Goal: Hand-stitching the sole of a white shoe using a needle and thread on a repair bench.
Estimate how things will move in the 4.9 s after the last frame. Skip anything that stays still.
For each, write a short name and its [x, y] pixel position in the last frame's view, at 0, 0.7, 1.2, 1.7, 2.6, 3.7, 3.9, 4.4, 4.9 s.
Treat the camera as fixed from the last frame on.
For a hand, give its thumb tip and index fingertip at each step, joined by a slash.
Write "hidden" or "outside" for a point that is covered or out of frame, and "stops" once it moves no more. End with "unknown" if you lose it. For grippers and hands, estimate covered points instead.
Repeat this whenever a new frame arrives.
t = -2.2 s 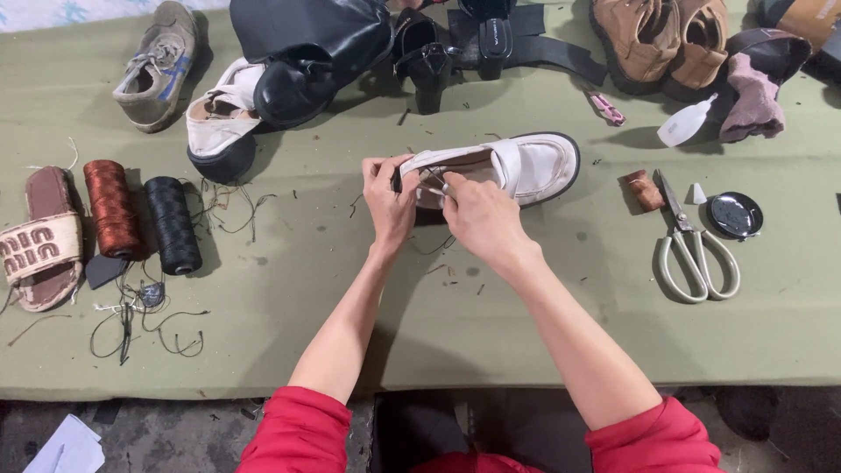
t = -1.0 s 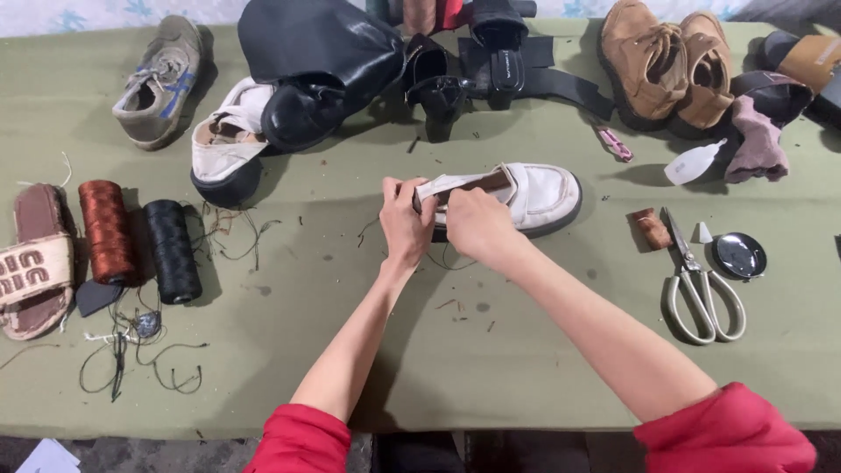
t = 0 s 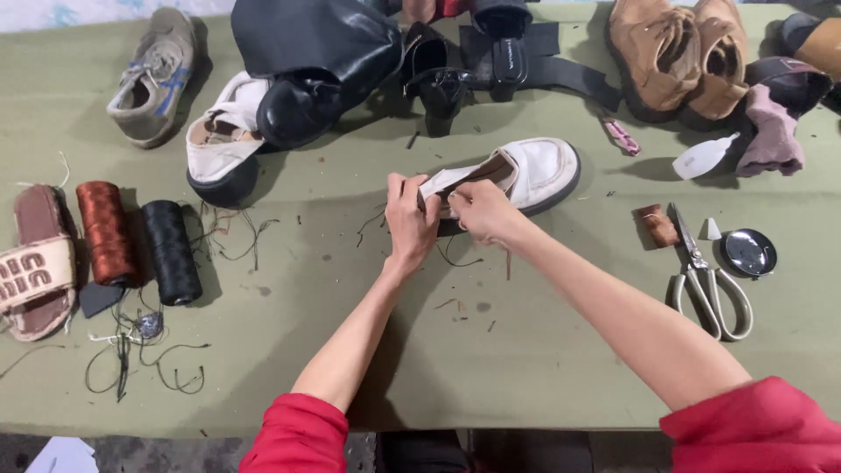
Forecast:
white loafer with black sole: [502, 183] [512, 210] [515, 207] [513, 208] [504, 191] [513, 204] stops
black stitching thread: [456, 259] [437, 243] [419, 228] [417, 225] hidden [407, 219] [413, 215] [413, 219] [412, 226]
left hand: [434, 191]/[425, 182] [443, 259]/[423, 217] [423, 215]/[425, 213] [415, 219]/[426, 210] [431, 236]/[418, 204] [417, 213]/[417, 209] [422, 206]/[418, 202] [420, 205]/[422, 205] [422, 213]/[422, 215]
right hand: [456, 201]/[452, 206] [463, 270]/[483, 253] [463, 270]/[481, 257] [465, 273]/[482, 259] [458, 255]/[465, 244] [466, 261]/[477, 255] stops

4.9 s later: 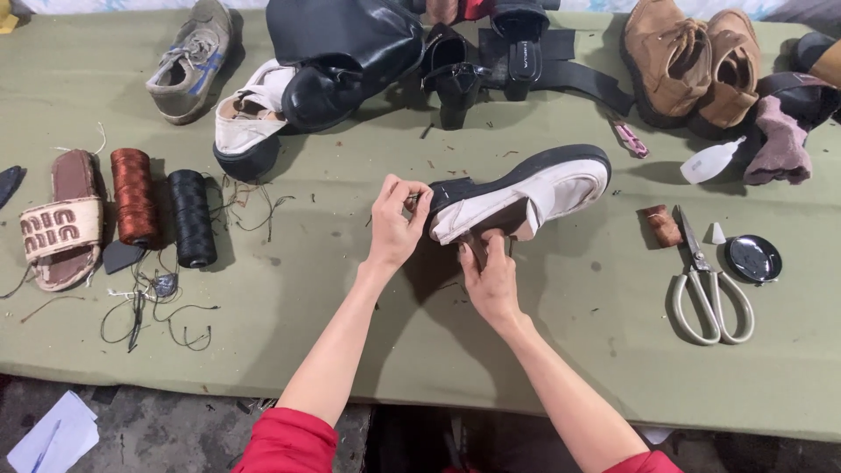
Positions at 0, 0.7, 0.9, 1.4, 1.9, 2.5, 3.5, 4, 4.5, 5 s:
white loafer with black sole: [519, 194] [515, 196] [515, 196] [513, 197] [516, 197] [518, 201] [516, 209] [516, 202] [518, 205] [498, 167]
wooden-handled stitching awl: [476, 246] [476, 251] [477, 252] [477, 253] [478, 250] [467, 244] [460, 251] [461, 245] [461, 246] [450, 216]
black stitching thread: [417, 200] [424, 185] [420, 175] [419, 186] [420, 188] hidden hidden hidden hidden hidden
left hand: [428, 193]/[428, 195] [420, 182]/[422, 184] [405, 163]/[408, 170] [406, 160]/[407, 167] [440, 216]/[427, 172] [465, 230]/[433, 183] [452, 214]/[432, 183] [449, 200]/[433, 177] [445, 196]/[434, 176] [428, 169]/[411, 152]
right hand: [467, 249]/[479, 244] [468, 251]/[480, 248] [464, 249]/[478, 249] [464, 251]/[477, 245] [465, 251]/[479, 243] [461, 250]/[461, 266] [459, 265]/[459, 282] [462, 257]/[452, 273] [464, 258]/[452, 273] [449, 233]/[463, 252]

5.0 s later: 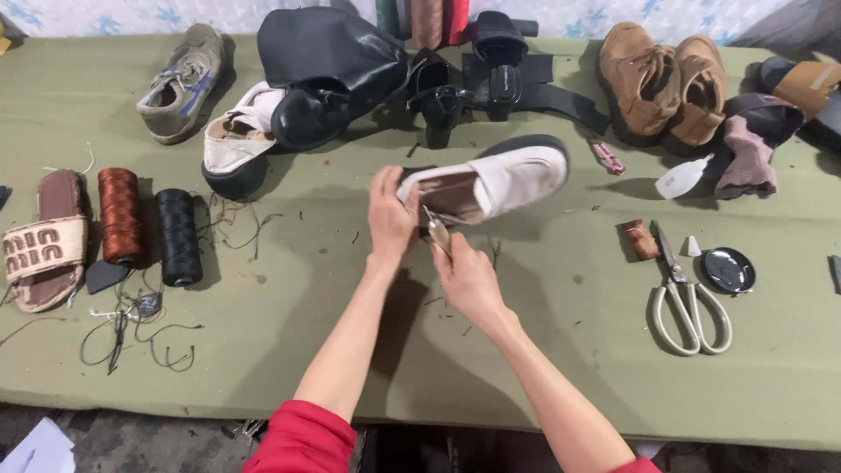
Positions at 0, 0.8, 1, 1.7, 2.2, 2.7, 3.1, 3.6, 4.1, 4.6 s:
white loafer with black sole: [484, 184] [471, 183] [474, 185] [473, 184] [472, 185] [471, 183] [472, 186] [473, 184] [470, 184] [466, 157]
wooden-handled stitching awl: [438, 231] [422, 221] [426, 222] [422, 227] [419, 224] [419, 221] [418, 228] [421, 229] [425, 233] [417, 259]
left hand: [416, 186]/[399, 169] [403, 174]/[393, 160] [405, 172]/[395, 161] [401, 167]/[397, 160] [399, 165]/[398, 161] [396, 164]/[397, 160] [396, 165]/[397, 162] [399, 163]/[397, 162] [404, 166]/[398, 164] [386, 154]/[399, 162]
right hand: [436, 248]/[450, 267] [426, 228]/[417, 243] [426, 232]/[420, 248] [419, 241]/[430, 258] [421, 230]/[412, 247] [431, 229]/[429, 241] [420, 240]/[418, 256] [421, 242]/[429, 261] [422, 249]/[434, 265] [417, 278]/[426, 288]

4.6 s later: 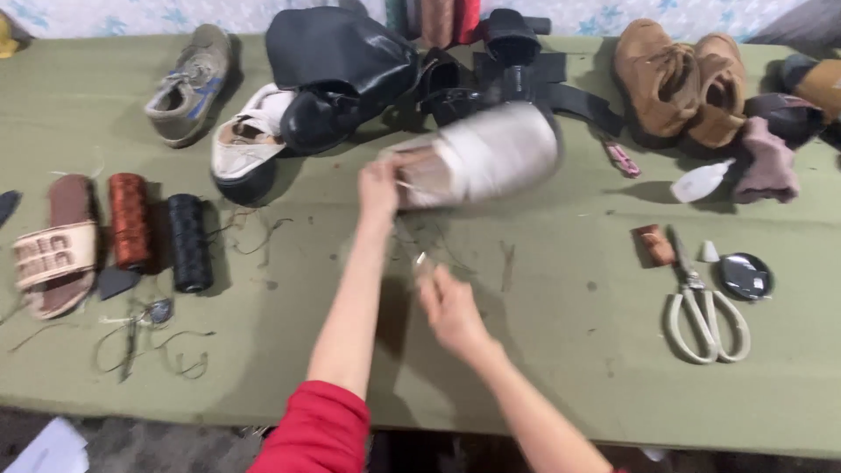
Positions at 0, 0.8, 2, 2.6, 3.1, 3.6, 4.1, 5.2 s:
white loafer with black sole: [473, 160] [473, 162] [486, 217] [482, 218] [482, 215] [484, 214] [484, 217] [486, 221]
wooden-handled stitching awl: [423, 265] [446, 253] [533, 245] [483, 242] [462, 201] [461, 202] [461, 205] [471, 242]
black stitching thread: [423, 234] [415, 232] hidden hidden [410, 232] [411, 225] [388, 220] [365, 224]
left hand: [391, 158]/[404, 166] [417, 175]/[396, 156] [437, 247]/[410, 196] [406, 229]/[406, 210] [416, 235]/[415, 237] [406, 222]/[413, 230] [386, 224]/[384, 217] [408, 219]/[409, 205]
right hand: [423, 284]/[433, 294] [443, 271]/[452, 287] [517, 254]/[523, 244] [475, 244]/[483, 224] [460, 213]/[463, 197] [458, 213]/[466, 199] [458, 216]/[465, 207] [465, 250]/[470, 244]

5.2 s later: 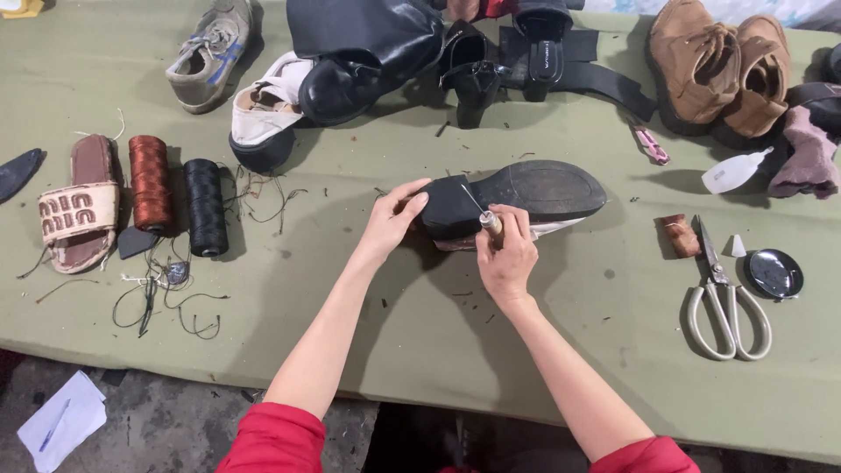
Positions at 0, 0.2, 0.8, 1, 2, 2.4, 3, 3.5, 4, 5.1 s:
white loafer with black sole: [507, 201] [507, 201] [512, 202] [514, 201] [504, 147] [498, 146] [506, 157] [507, 191] stops
wooden-handled stitching awl: [490, 222] [489, 222] [490, 222] [499, 218] [489, 217] [492, 184] [476, 192] [484, 223] [480, 222] [469, 221]
left hand: [426, 195]/[428, 180] [425, 196]/[432, 178] [478, 235]/[460, 179] [454, 250]/[453, 193] [432, 131]/[425, 141] [458, 165]/[418, 136] [436, 151]/[425, 133] [436, 179]/[433, 186] [440, 179]/[435, 172] [433, 178]/[421, 163]
right hand: [483, 229]/[489, 223] [483, 230]/[489, 224] [483, 232]/[490, 221] [493, 223]/[493, 214] [490, 233]/[489, 223] [492, 199]/[496, 185] [475, 208]/[483, 198] [483, 236]/[489, 227] [481, 236]/[486, 227] [466, 234]/[473, 225]

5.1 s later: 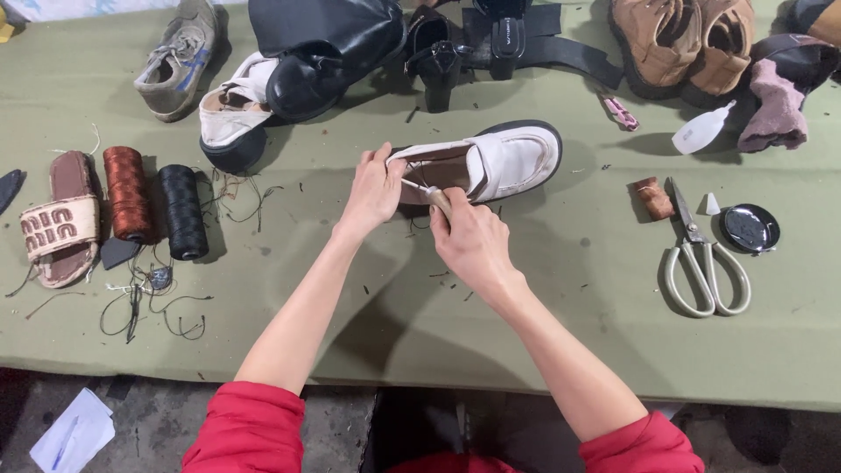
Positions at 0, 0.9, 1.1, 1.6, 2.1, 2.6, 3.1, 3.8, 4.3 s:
white loafer with black sole: [476, 168] [465, 164] [468, 168] [485, 180] [499, 206] [494, 198] stops
wooden-handled stitching awl: [438, 198] [442, 230] [443, 233] [445, 241] [450, 251] [449, 246] hidden hidden hidden
black stitching thread: [417, 221] hidden hidden hidden hidden hidden [408, 190] [387, 196] [386, 199]
left hand: [400, 160]/[390, 147] [413, 218]/[399, 180] [411, 220]/[399, 184] [416, 219]/[407, 190] [429, 225]/[419, 200] [435, 239]/[409, 188] [416, 197]/[415, 198] [394, 181]/[400, 177] [395, 172]/[395, 177]
right hand: [434, 211]/[443, 203] [438, 245]/[451, 238] [436, 246]/[451, 246] [440, 251]/[441, 244] [440, 247]/[444, 257] [436, 250]/[446, 263] [442, 246]/[451, 257] [441, 251]/[450, 263] [440, 251]/[450, 265]

